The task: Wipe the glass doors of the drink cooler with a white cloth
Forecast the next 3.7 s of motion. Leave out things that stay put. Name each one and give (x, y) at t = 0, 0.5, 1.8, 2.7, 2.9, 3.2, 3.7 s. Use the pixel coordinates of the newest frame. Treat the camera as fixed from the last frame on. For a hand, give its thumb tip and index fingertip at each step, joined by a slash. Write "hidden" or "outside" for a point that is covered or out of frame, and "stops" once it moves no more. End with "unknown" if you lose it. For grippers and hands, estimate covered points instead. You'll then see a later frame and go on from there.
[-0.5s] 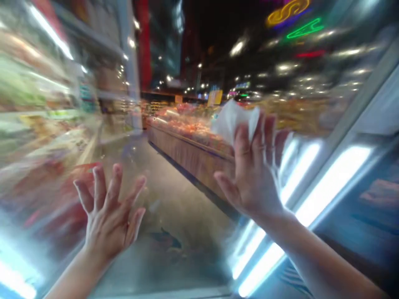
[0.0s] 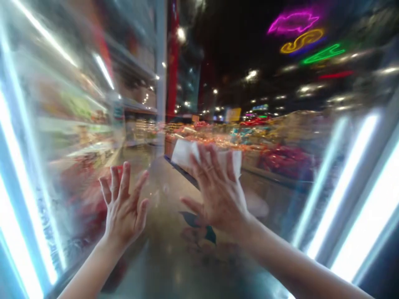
white cloth: (204, 159) (119, 190) (266, 105) (277, 205) (253, 216) (220, 268) (187, 258)
left hand: (144, 200)/(147, 176) (89, 189)/(84, 166) (183, 193)/(181, 160) (207, 226)/(220, 206) (194, 238)/(205, 221) (174, 245)/(183, 232) (138, 261)/(133, 247)
right hand: (178, 211)/(186, 169) (123, 212)/(106, 171) (236, 168)/(249, 119) (244, 237)/(275, 207) (223, 245)/(249, 218) (207, 273)/(217, 252) (174, 292)/(175, 262)

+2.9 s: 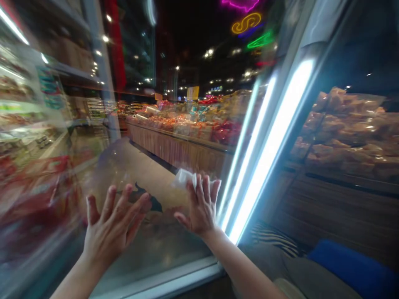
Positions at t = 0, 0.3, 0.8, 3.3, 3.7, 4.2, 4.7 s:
white cloth: (195, 180) (172, 231) (146, 232) (223, 226) (206, 217) (135, 161) outside
left hand: (143, 214)/(147, 196) (126, 227)/(127, 213) (89, 254)/(72, 245) unknown
right hand: (172, 211)/(189, 183) (162, 238)/(167, 219) (135, 264)/(133, 240) (198, 238)/(216, 229) (180, 242)/(192, 231) (116, 218)/(114, 186) outside

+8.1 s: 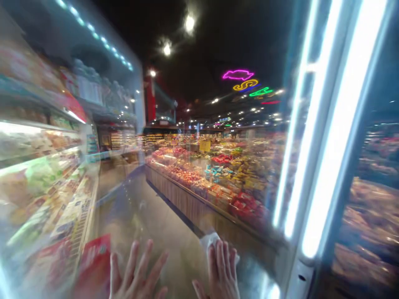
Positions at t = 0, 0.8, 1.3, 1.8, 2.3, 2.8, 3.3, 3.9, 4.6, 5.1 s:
white cloth: (217, 248) (217, 202) (212, 71) (124, 2) (7, 50) outside (274, 5) (297, 63) (180, 126) (106, 75)
left hand: (153, 272)/(166, 251) (158, 207)/(171, 181) (118, 148)/(130, 117) (49, 141)/(44, 105) (33, 142)/(18, 104) (74, 131)/(65, 90) (155, 124)/(163, 89) (211, 128)/(230, 98) (146, 145)/(152, 108) (57, 161)/(46, 125)
right hand: (196, 262)/(212, 237) (199, 228)/(204, 189) (184, 127)/(190, 78) (96, 77)/(101, 17) (5, 91)/outside (105, 29)/outside (224, 57)/(251, 5) (250, 117)/(283, 62) (178, 159)/(174, 99) (97, 141)/(84, 69)

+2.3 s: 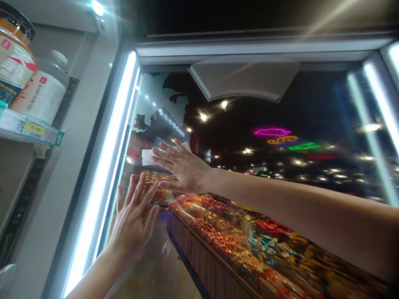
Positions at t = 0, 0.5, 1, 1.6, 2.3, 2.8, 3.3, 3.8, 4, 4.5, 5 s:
white cloth: (163, 155) (240, 121) (349, 141) (395, 181) (272, 217) (218, 175) (204, 168) outside (314, 239) outside outside
left hand: (153, 205)/(159, 182) (182, 203)/(190, 180) (245, 208)/(256, 185) (303, 222)/(323, 201) (240, 228)/(252, 202) (168, 225)/(177, 202) (149, 244)/(151, 215) outside/(204, 272) outside/(244, 288) outside outside
right hand: (159, 177)/(153, 150) (218, 148)/(220, 121) (305, 165)/(322, 135) (350, 219)/(376, 178) (274, 251)/(265, 193) (205, 218)/(205, 170) (182, 231)/(188, 179) outside/(241, 270) outside/(299, 254) outside outside

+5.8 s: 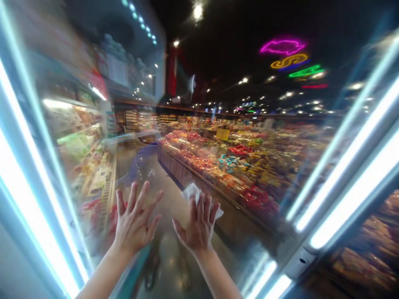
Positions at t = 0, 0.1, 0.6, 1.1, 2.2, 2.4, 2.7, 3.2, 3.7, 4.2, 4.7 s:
white cloth: (201, 200) (188, 170) (163, 173) (203, 210) (292, 207) (287, 182) (233, 211) (162, 170) (119, 135) (67, 75) outside
left hand: (155, 211)/(163, 191) (145, 208)/(151, 188) (131, 210)/(131, 190) (168, 215)/(175, 196) (229, 222)/(240, 204) (216, 218)/(226, 199) (185, 213)/(195, 193) (126, 211)/(126, 193) (107, 186)/(100, 164) (100, 164)/(92, 139) (111, 140)/(102, 110)
right hand: (176, 208)/(194, 189) (163, 197)/(183, 175) (142, 204)/(154, 179) (181, 216)/(198, 195) (258, 217)/(291, 204) (253, 203)/(282, 187) (209, 213)/(231, 197) (146, 199)/(153, 177) (104, 169)/(102, 131) (71, 112)/(51, 70) (84, 77)/(62, 7)

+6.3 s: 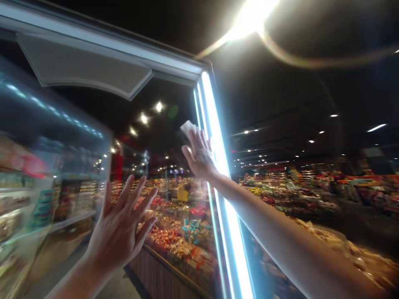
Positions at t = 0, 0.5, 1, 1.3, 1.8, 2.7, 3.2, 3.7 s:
white cloth: (195, 135) (173, 190) (165, 190) (136, 234) (47, 275) outside (194, 280) (194, 275)
left hand: (155, 218)/(159, 191) (148, 235)/(151, 203) (114, 269)/(121, 231) outside/(72, 276) outside outside outside outside
right hand: (171, 156)/(180, 134) (171, 208)/(178, 170) (141, 234)/(160, 197) (98, 292)/(127, 239) outside outside outside/(190, 298) outside/(190, 283)

